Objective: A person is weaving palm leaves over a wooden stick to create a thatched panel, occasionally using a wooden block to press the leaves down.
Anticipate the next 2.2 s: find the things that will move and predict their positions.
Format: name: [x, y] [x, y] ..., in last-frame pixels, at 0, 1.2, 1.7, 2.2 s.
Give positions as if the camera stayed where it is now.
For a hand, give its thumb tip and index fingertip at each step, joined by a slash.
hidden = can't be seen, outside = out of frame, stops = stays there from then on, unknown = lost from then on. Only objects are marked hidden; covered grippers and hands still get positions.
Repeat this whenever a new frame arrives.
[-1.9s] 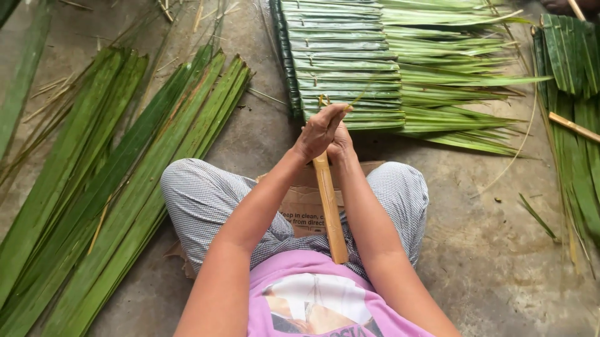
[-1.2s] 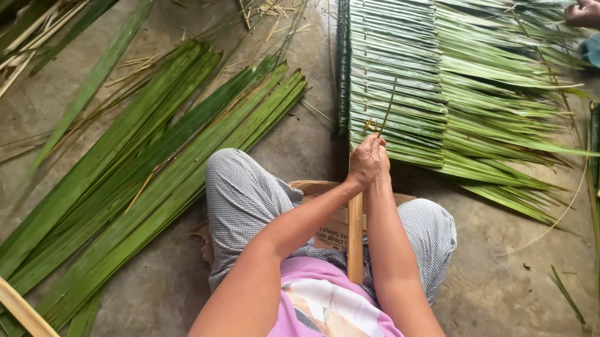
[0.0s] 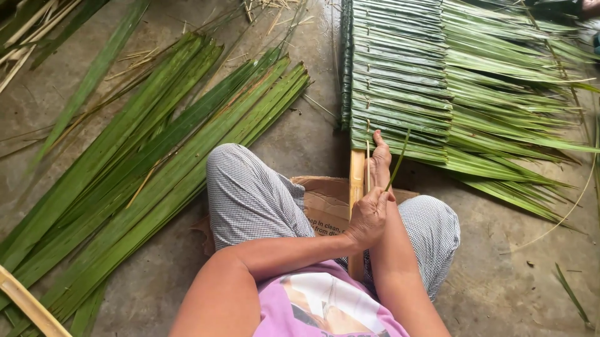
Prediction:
thin green stitching strip: [390, 183] [385, 90] [455, 85] [455, 85]
left hand: [389, 192]/[396, 201] [356, 80]/[371, 48] [312, 43]/[300, 16] [231, 24]/[217, 18]
right hand: [378, 123]/[378, 135] [406, 158]/[404, 159] [410, 163]/[407, 164] [410, 166]/[407, 168]

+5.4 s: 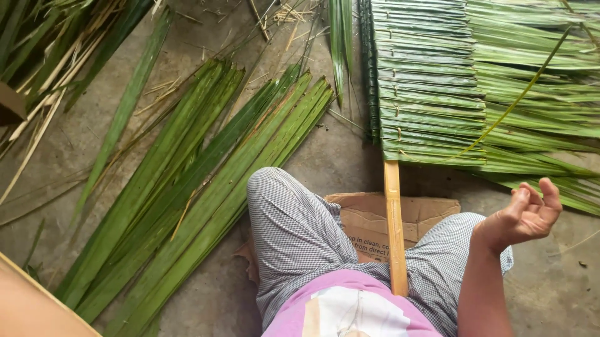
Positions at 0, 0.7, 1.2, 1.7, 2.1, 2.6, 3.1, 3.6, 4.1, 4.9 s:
wooden block: hidden hidden [346, 77] outside outside outside outside outside outside outside
right hand: [525, 195]/[543, 183] [461, 174]/[465, 166] [458, 240]/[473, 180] outside/[584, 326] [585, 328]/[568, 310] outside/[587, 218] outside/[598, 205] outside [471, 171]/[461, 172] [453, 171]/[449, 178]

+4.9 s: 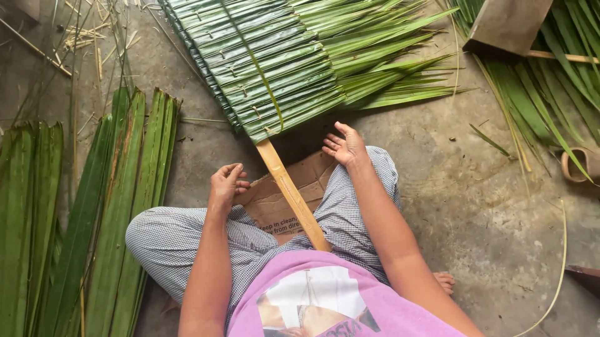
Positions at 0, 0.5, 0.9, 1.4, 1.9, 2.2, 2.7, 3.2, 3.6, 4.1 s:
left hand: [240, 165]/[238, 166] [240, 162]/[238, 161] [239, 160]/[237, 160] [142, 158]/[130, 154] [102, 212]/[92, 213] [107, 204]/[99, 203] [113, 204]/[106, 203] [115, 204]/[109, 203] stops
right hand: [335, 121]/[338, 125] [327, 128]/[334, 134] [325, 130]/[330, 132] [319, 131]/[320, 132] [326, 131]/[330, 126] [328, 131]/[333, 124] [327, 131]/[331, 123] [326, 131]/[330, 122] [324, 131]/[329, 121] [321, 133]/[327, 123]

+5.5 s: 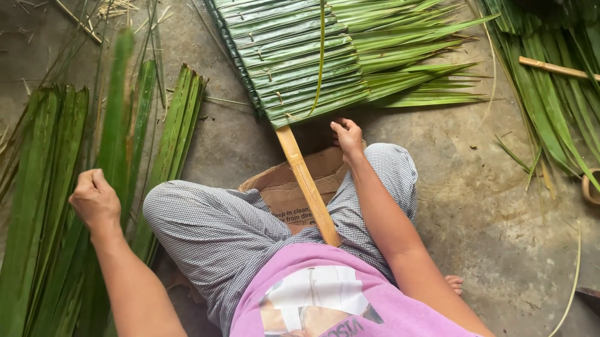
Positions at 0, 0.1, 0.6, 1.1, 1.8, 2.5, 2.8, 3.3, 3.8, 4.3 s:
long dark green palm leaf: [109, 173] [112, 169] [140, 178] stops
pair of long green palm leaves: hidden hidden hidden [151, 136] [104, 159] [79, 50] [227, 118] [230, 131] [236, 133] [239, 131]
left hand: [95, 174]/[98, 175] [96, 169]/[98, 169] [119, 170]/[103, 159] [168, 162]/[156, 153] [85, 142]/[84, 141] [42, 6]/outside [237, 95]/[239, 98] [262, 118]/[261, 123] [266, 116]/[261, 116] [274, 137]/[265, 116]
right hand: [333, 124]/[336, 120] [333, 124]/[336, 120] [333, 123]/[338, 119] [331, 122]/[337, 118] [331, 122]/[335, 117] [331, 120]/[334, 116] [332, 122]/[334, 116] [327, 139]/[326, 136] [322, 125]/[325, 123] [325, 118]/[330, 118]

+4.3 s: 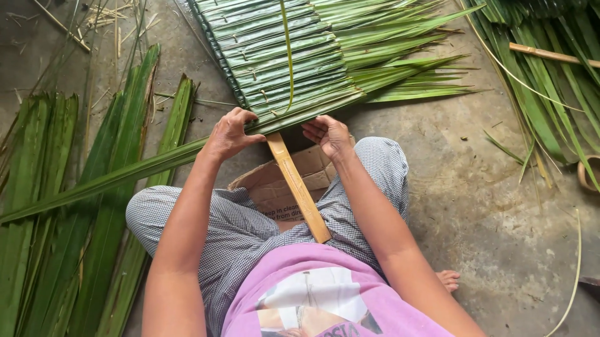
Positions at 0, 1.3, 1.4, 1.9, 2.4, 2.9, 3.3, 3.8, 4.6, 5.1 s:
pair of long green palm leaves: [230, 136] [228, 140] [228, 140] [230, 139] [230, 140] [231, 141] [238, 149] [243, 145] stops
left hand: [265, 140]/[255, 119] [261, 127]/[260, 115] [260, 128]/[259, 116] [262, 128]/[262, 115] [265, 129]/[264, 116] [272, 135]/[261, 117] [278, 146]/[268, 123] [274, 146]/[265, 123] [274, 147]/[263, 124] [261, 139]/[252, 131]
right hand: [316, 119]/[322, 118] [310, 124]/[311, 128] [311, 123]/[311, 128] [311, 121]/[310, 126] [313, 114]/[312, 126] [313, 113]/[317, 121] [322, 114]/[323, 122] [326, 110]/[329, 118] [284, 121]/[287, 124] [280, 122]/[287, 126]

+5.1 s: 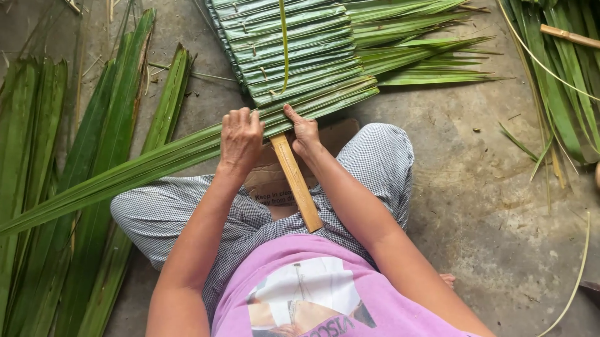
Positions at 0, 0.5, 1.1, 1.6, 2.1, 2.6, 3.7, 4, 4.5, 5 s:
pair of long green palm leaves: [244, 131] [248, 132] [270, 125] [288, 111] [313, 101] [316, 103] [321, 102] [319, 103] [319, 103] [319, 108]
left hand: [264, 123]/[254, 115] [259, 123]/[246, 129] [282, 108]/[273, 121] [277, 102]/[273, 107] [275, 102]/[269, 107] [276, 106]/[270, 109] [276, 102]/[271, 106] [276, 101]/[271, 106] [278, 101]/[274, 105] [267, 104]/[273, 110]
right hand: [284, 106]/[291, 110] [286, 106]/[291, 111] [285, 105]/[289, 111] [299, 104]/[274, 130] [348, 82]/[361, 97] [356, 78]/[362, 102] [344, 83]/[365, 92] [344, 86]/[373, 102] [342, 82]/[347, 89] [345, 91]/[351, 98]

